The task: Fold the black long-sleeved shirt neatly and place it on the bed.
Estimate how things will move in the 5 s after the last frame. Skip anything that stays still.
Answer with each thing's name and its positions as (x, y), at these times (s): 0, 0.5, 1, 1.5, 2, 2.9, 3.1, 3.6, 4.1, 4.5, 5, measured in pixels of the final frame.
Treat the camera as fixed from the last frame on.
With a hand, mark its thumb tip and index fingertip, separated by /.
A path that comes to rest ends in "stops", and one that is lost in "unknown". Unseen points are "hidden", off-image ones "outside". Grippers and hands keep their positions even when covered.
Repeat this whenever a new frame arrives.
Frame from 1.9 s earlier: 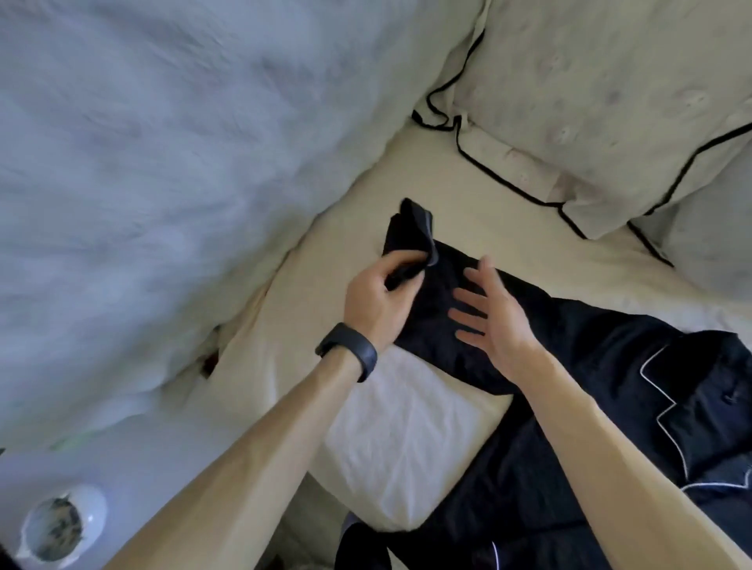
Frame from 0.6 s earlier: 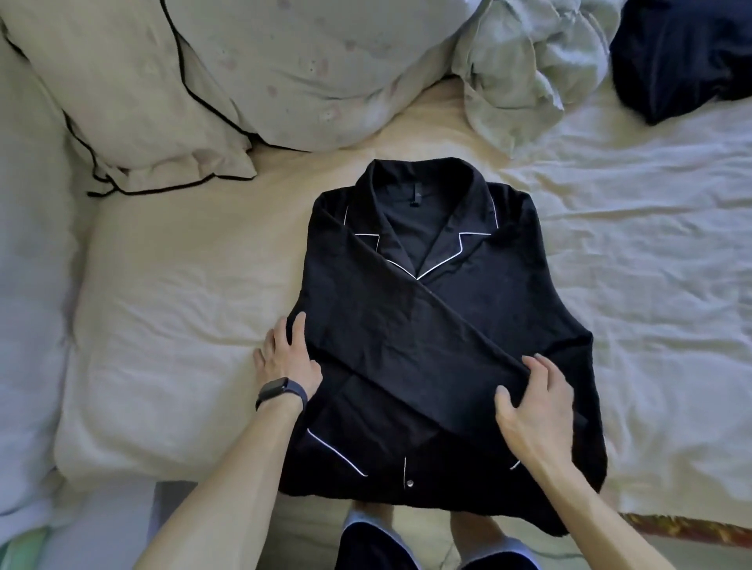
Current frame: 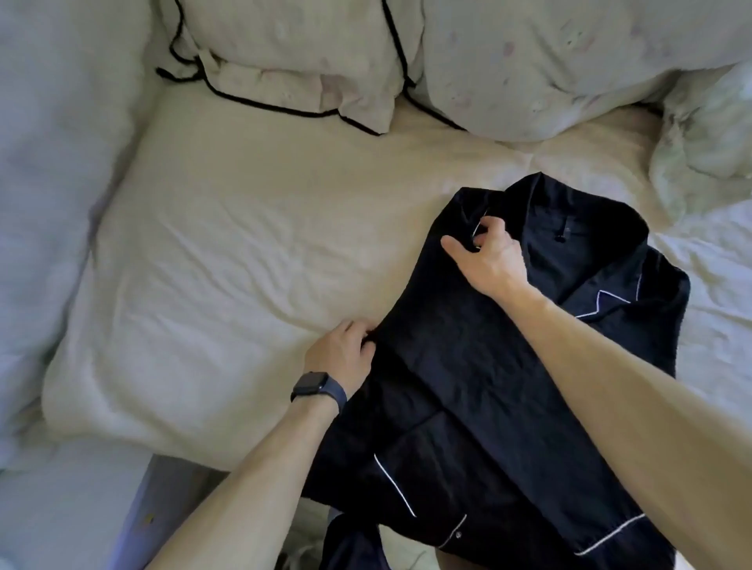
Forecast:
black pajama shirt with white piping: (511, 376) (501, 364) (507, 366) (510, 374) (519, 385) (523, 482) (535, 514) (595, 561) (531, 369) (520, 352) (551, 320)
left hand: (366, 334)/(373, 320) (378, 333)/(382, 320) (397, 321)/(386, 290) (462, 304)/(474, 267) (363, 455)/(321, 434) outside outside outside (383, 285)/(394, 282) (401, 274)/(392, 270) (427, 177)/(419, 173)
right hand: (444, 236)/(479, 223) (436, 206)/(447, 211) (489, 233)/(501, 224) (543, 441)/(575, 423) (626, 558)/(675, 565) outside outside outside (703, 407)/(709, 399) (673, 363)/(679, 366) (727, 286)/(724, 278)

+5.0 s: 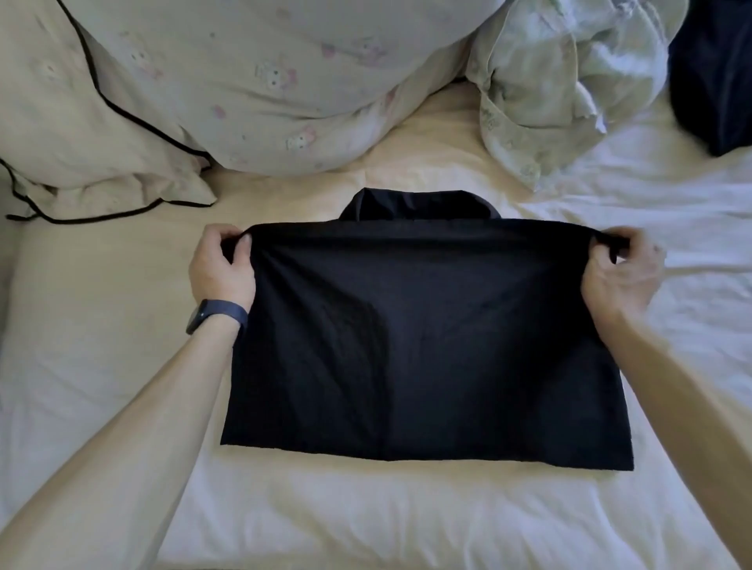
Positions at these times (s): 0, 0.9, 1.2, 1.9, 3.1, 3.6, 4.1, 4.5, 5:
black pajama shirt with white piping: (425, 335) (418, 309) (418, 309) (418, 309) (418, 309) (433, 314) (429, 308) (409, 304) (401, 303)
left hand: (243, 238)/(237, 235) (366, 326)/(341, 283) (330, 344)/(319, 307) (360, 268)/(348, 232) (574, 443)/(596, 387) (617, 421)/(620, 403) (586, 402)/(595, 392) (508, 385)/(529, 378) (487, 385)/(505, 377)
right hand: (598, 243)/(597, 234) (461, 313)/(483, 275) (457, 336)/(474, 298) (458, 259)/(482, 227) (673, 396)/(690, 354) (673, 399)/(681, 355) (601, 301)/(584, 310) (574, 273)/(578, 278) (575, 276)/(589, 258)

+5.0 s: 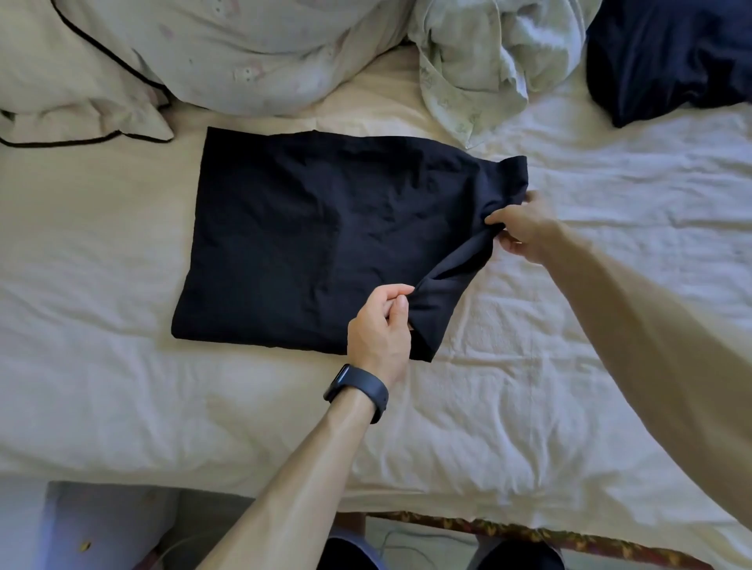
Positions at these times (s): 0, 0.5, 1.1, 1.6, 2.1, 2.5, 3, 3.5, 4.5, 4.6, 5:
black pajama shirt with white piping: (341, 241) (283, 244) (255, 237) (254, 237) (253, 237) (259, 235) (257, 239) (268, 320) (250, 480) (252, 454) (295, 374)
left hand: (396, 296)/(412, 290) (220, 305)/(224, 288) (174, 332)/(175, 311) (172, 340)/(174, 318) (204, 244)/(192, 255) (198, 318)/(188, 335) (197, 320)/(201, 324) (212, 415)/(209, 420) (179, 543)/(188, 522) (185, 518)/(192, 477) (217, 325)/(224, 334)
right hand: (490, 221)/(502, 204) (315, 167)/(332, 122) (213, 187)/(223, 153) (156, 216)/(180, 179) (300, 312)/(318, 315) (308, 326)/(315, 338) (311, 321)/(318, 338) (340, 396)/(349, 414) (379, 542)/(371, 526) (364, 526)/(371, 484) (376, 323)/(377, 346)

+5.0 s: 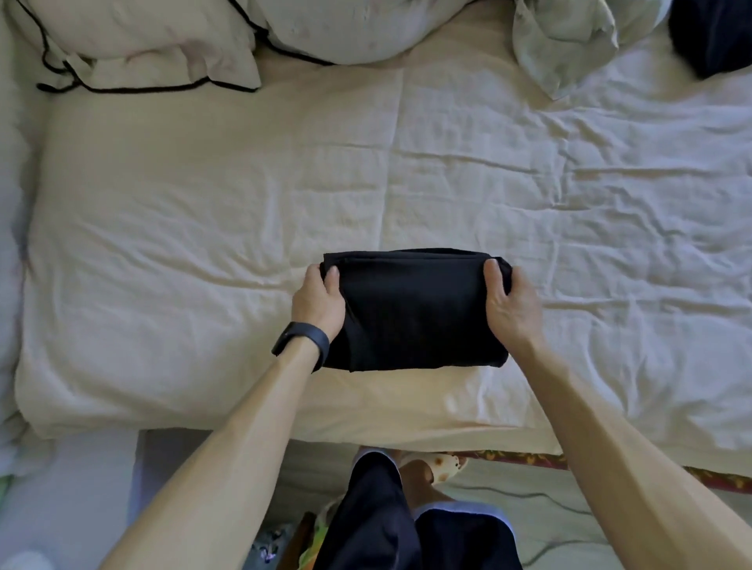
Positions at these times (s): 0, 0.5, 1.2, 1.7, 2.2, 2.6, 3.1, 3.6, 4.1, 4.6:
black pajama shirt with white piping: (415, 309) (412, 297) (410, 295) (410, 295) (409, 298) (411, 298) (410, 294) (411, 291) (411, 292) (568, 342)
left hand: (327, 267)/(328, 278) (326, 252)/(322, 268) (435, 291)/(429, 247) (369, 255)/(361, 246) (351, 253)/(332, 255) (358, 268)/(320, 281) (343, 274)/(338, 270) (339, 272)/(328, 258) (345, 269)/(333, 256) (433, 268)/(417, 242)
right hand: (492, 259)/(489, 284) (484, 237)/(478, 270) (461, 264)/(465, 239) (464, 261)/(469, 244) (473, 253)/(475, 258) (478, 278)/(495, 286) (475, 267)/(481, 264) (472, 265)/(484, 253) (470, 272)/(479, 260) (674, 331)/(694, 304)

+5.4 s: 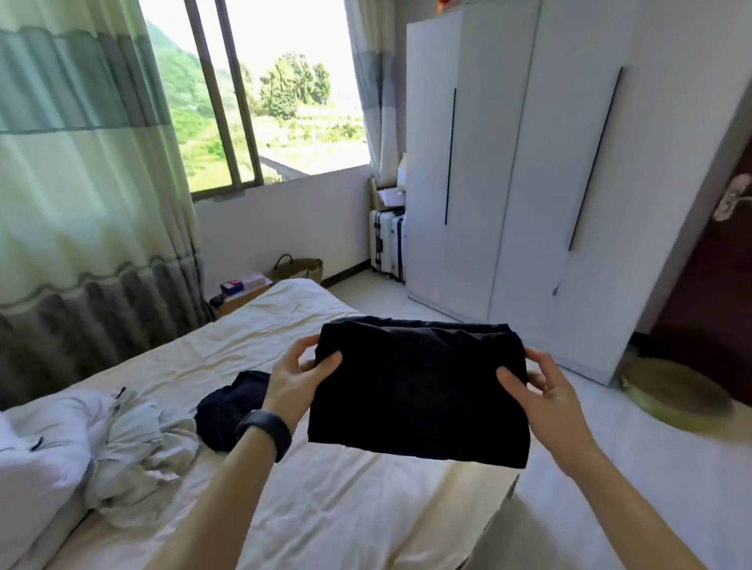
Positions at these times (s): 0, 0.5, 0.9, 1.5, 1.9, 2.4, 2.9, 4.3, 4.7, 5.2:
black pajama shirt with white piping: (419, 391) (489, 279) (559, 261) (565, 217) (528, 198) (478, 229) (430, 262) (370, 336) stops
left hand: (339, 355)/(333, 339) (434, 251)/(426, 243) (510, 241)/(508, 231) (527, 210)/(523, 204) (497, 197)/(489, 193) (458, 235)/(453, 233) (430, 276)/(425, 280) (377, 324)/(366, 331) (379, 339)/(367, 350) (380, 339)/(369, 354)
right hand: (498, 367)/(509, 345) (553, 268)/(563, 253) (613, 252)/(621, 243) (595, 204)/(600, 194) (548, 183)/(550, 175) (482, 217)/(478, 211) (417, 248)/(412, 247) (360, 325)/(351, 330) (359, 337)/(348, 343) (361, 340)/(346, 343)

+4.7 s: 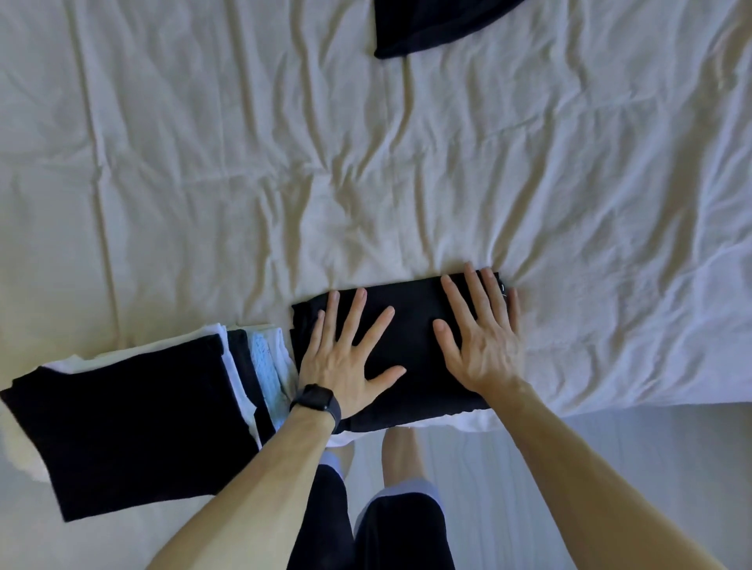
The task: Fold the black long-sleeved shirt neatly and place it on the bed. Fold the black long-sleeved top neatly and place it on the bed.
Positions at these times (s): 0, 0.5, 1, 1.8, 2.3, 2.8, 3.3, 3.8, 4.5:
plain black long-sleeved top: (435, 21) (435, 21) (435, 21) (435, 21) outside hidden hidden hidden hidden
left hand: (397, 364)/(383, 305) (398, 364)/(374, 301) (363, 334)/(363, 274) (400, 64)/(404, 11) outside unknown
right hand: (443, 315)/(453, 277) (439, 316)/(462, 273) (505, 307)/(531, 269) (439, 164)/(463, 127) (436, 115)/(466, 92) unknown

